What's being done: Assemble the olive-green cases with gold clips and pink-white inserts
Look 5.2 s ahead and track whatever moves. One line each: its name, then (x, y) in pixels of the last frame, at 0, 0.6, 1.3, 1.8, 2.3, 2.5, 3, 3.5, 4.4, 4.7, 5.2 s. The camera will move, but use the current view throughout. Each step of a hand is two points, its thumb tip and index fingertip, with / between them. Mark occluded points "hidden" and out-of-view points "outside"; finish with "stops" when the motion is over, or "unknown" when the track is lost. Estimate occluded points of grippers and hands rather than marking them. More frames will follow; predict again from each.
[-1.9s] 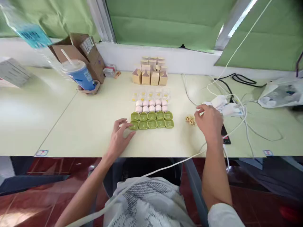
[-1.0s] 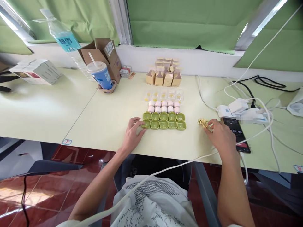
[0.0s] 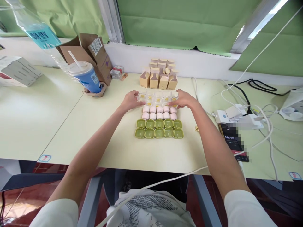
clear plastic covers with yellow dots: (157, 98) (157, 96) (152, 96) (153, 95) (158, 95) stops
left hand: (146, 103)/(139, 93) (148, 102)/(142, 94) (143, 102)/(140, 91) (143, 102)/(141, 90) (143, 101)/(140, 90) (145, 102)/(141, 90) (146, 109)/(146, 101) (153, 113)/(151, 108) (152, 115)/(151, 111) (148, 108)/(152, 105) (147, 106)/(151, 107)
right hand: (167, 107)/(173, 96) (163, 103)/(171, 94) (159, 102)/(156, 98) (159, 99)/(156, 98) (171, 102)/(175, 90) (172, 103)/(173, 89) (169, 103)/(171, 97) (163, 114)/(164, 106) (163, 111)/(162, 108) (161, 108)/(158, 107) (161, 106)/(157, 105)

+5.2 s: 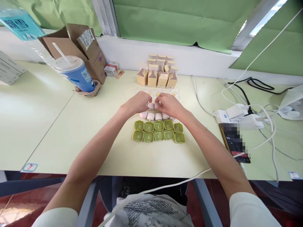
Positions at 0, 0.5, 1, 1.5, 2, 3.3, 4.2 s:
row of pink-white inserts: (156, 105) (158, 104) (165, 106) (165, 104) (164, 104) (158, 103) (158, 103)
left hand: (145, 106)/(150, 107) (147, 104)/(148, 103) (163, 107)/(164, 106) (162, 104)/(163, 104) (161, 105)/(163, 103) (142, 111)/(146, 106) (146, 113)/(147, 116)
right hand: (160, 106)/(156, 105) (172, 102)/(167, 101) (176, 110)/(173, 109) (173, 107)/(171, 106) (173, 107)/(172, 105) (173, 109)/(168, 105) (167, 112)/(164, 111)

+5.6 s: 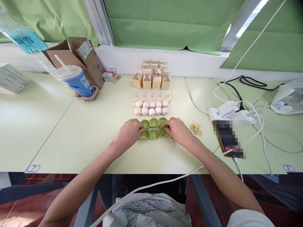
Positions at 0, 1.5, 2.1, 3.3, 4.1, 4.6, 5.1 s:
group of olive-green cases: (154, 129) (154, 124) stops
left hand: (142, 128)/(142, 133) (139, 125)/(141, 118) (150, 130)/(154, 122) (146, 113)/(148, 114) (129, 104)/(132, 103) (126, 105)/(130, 104) (131, 108)/(134, 105)
right hand: (168, 128)/(165, 130) (171, 121)/(166, 120) (166, 125)/(162, 124) (171, 123)/(166, 121) (215, 126)/(228, 126) (215, 128)/(229, 124) (215, 126)/(230, 123)

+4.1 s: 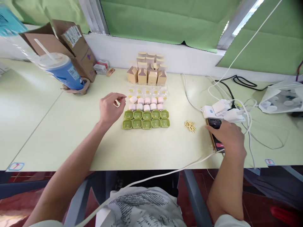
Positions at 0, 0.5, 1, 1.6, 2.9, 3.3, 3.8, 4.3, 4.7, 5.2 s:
olive-green case: (127, 125) (127, 125) (127, 125) (127, 125) (120, 126) (132, 132) (142, 134) (139, 133) (141, 136) (140, 138)
gold clip: hidden hidden hidden hidden hidden (171, 128) (154, 129) (147, 134) (142, 136) hidden
left hand: (122, 101)/(126, 99) (119, 102)/(123, 101) (125, 104)/(128, 102) (126, 105)/(129, 105) (120, 130)/(118, 131) (133, 137)/(130, 129) (144, 141)/(143, 128) (141, 140)/(139, 127) (144, 142)/(143, 129) (145, 145)/(146, 129)
right hand: (207, 124)/(219, 125) (207, 126)/(220, 123) (207, 124)/(221, 122) (193, 131)/(193, 128) unknown

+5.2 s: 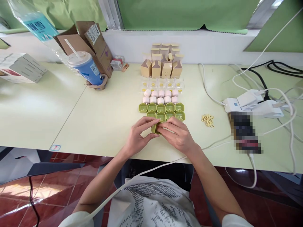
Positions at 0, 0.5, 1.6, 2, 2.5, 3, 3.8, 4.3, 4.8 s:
left hand: (160, 135)/(161, 119) (158, 136)/(158, 118) (159, 133)/(157, 120) (159, 134)/(158, 121) (160, 136)/(159, 122) (161, 137)/(161, 122) (156, 133)/(153, 117) stops
right hand: (160, 128)/(153, 131) (161, 129)/(153, 127) (163, 125)/(158, 125) (159, 127)/(158, 128) (158, 128)/(159, 127) (161, 128)/(158, 130) (161, 130)/(154, 125) (159, 133)/(153, 126) (156, 134)/(152, 129)

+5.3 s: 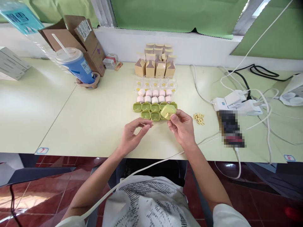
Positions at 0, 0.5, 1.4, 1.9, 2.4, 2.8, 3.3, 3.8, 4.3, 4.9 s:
olive-green case: (168, 112) (160, 119) (155, 121) (155, 123) (148, 122) (124, 112) (125, 111) (126, 110) (126, 110) (135, 109)
olive-green case: (137, 107) (137, 107) (137, 107) (137, 107) (137, 107) (137, 107) (137, 107) (135, 115) (135, 118) (135, 118)
gold clip: (167, 116) (154, 120) (148, 124) (148, 124) (131, 120) (119, 116) (119, 112) (121, 111) (122, 110) hidden
left hand: (151, 124)/(152, 122) (155, 120)/(153, 122) (147, 125)/(146, 126) (145, 124)/(146, 125) (147, 128)/(149, 116) (126, 118)/(126, 105) (123, 115)/(124, 105) (131, 118)/(136, 110) (117, 116)/(125, 108) (128, 117)/(132, 107)
right hand: (169, 113)/(168, 115) (156, 129)/(163, 111) (150, 133)/(153, 117) (150, 132)/(151, 117) (150, 128)/(149, 116) (156, 124)/(150, 125) stops

